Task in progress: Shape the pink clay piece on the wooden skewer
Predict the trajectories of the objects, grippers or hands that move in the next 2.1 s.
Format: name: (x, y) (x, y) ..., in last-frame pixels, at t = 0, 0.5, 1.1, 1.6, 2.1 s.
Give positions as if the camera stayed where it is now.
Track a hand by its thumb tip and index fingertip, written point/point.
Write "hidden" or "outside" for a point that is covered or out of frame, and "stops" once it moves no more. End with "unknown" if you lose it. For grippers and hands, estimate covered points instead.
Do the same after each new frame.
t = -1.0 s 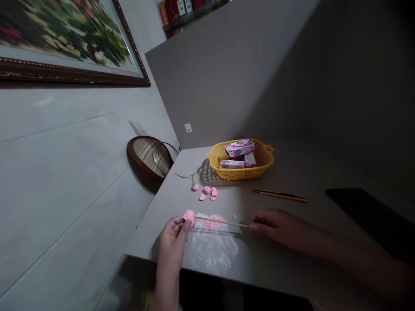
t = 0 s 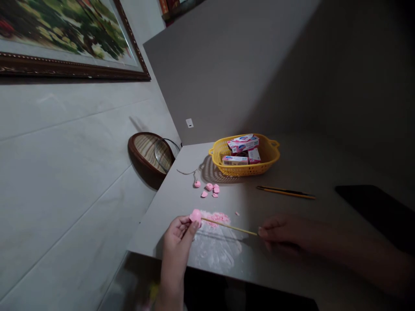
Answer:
pink clay ball: (196, 216) (176, 211) (187, 214) (190, 215) (194, 218)
left hand: (198, 220)/(193, 221) (180, 213)/(176, 219) (188, 216)/(185, 220) (194, 218)/(187, 219) (197, 222)/(190, 221)

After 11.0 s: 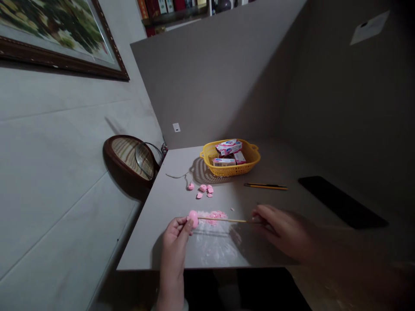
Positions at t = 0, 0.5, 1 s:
pink clay ball: (193, 218) (193, 220) (182, 212)
thin wooden skewer: (230, 220) (228, 227) (227, 212)
left hand: (194, 219)/(190, 221) (193, 221)/(189, 222) (181, 215)/(182, 218)
right hand: (253, 224)/(252, 226) (247, 231)/(266, 246) (256, 214)/(257, 222)

